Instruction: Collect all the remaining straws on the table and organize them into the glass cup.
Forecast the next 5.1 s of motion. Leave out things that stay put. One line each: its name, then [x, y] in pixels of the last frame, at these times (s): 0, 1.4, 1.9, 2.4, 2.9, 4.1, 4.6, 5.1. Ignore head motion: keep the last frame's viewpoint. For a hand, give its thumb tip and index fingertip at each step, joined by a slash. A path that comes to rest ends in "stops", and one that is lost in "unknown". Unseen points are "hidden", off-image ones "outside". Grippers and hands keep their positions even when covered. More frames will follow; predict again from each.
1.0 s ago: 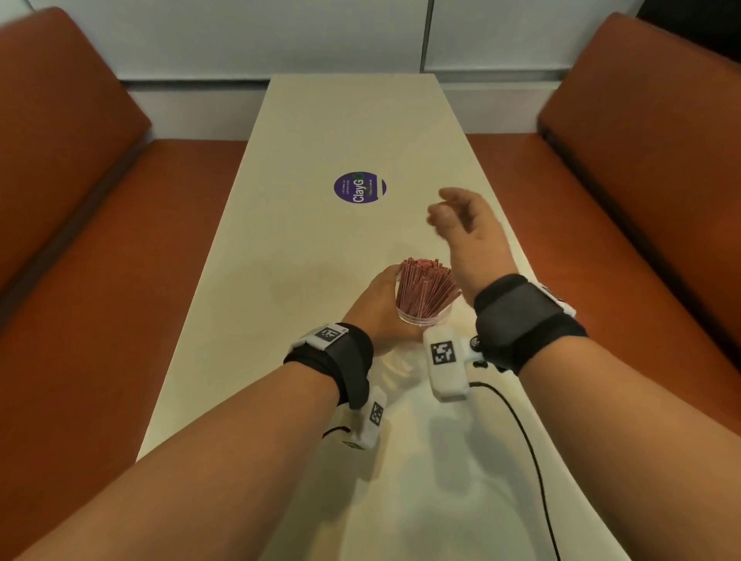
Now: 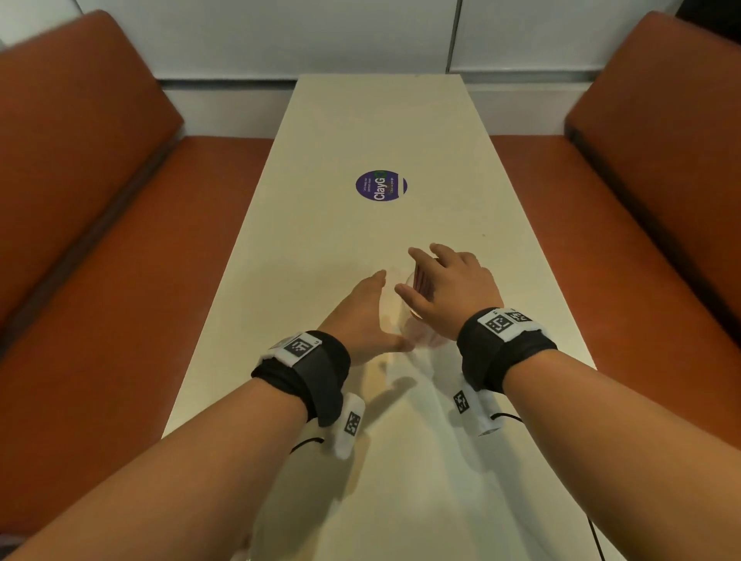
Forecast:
small bunch of red straws: hidden [360, 360] [450, 357] [483, 343] [343, 306] [382, 356] [369, 314] [416, 239]
left hand: [415, 343]/[384, 271] [378, 348]/[378, 351] [462, 386]/[459, 415] [430, 349]/[425, 359] [339, 241]/[359, 264] [412, 359]/[389, 367] [390, 260]/[383, 288] [428, 190]/[429, 222]
right hand: [401, 285]/[414, 249] [405, 277]/[412, 254] [455, 323]/[418, 349] [465, 343]/[443, 363] [464, 420]/[445, 392] [440, 413]/[434, 384] [448, 382]/[460, 368] [414, 321]/[447, 283]

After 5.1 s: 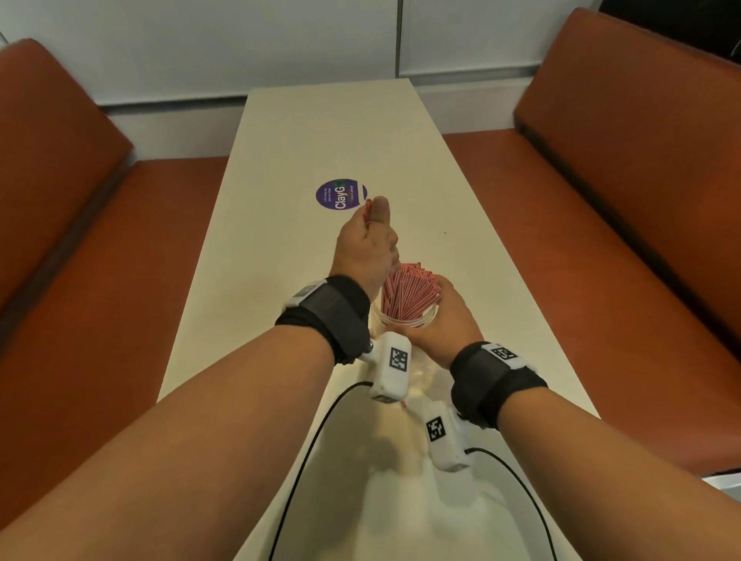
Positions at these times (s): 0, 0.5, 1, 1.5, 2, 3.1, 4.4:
left hand: [379, 197]/[384, 228] [402, 223]/[407, 225] [376, 342]/[364, 355] [388, 329]/[366, 351] [376, 344]/[363, 344] [401, 274]/[403, 270] [279, 455]/[261, 481]

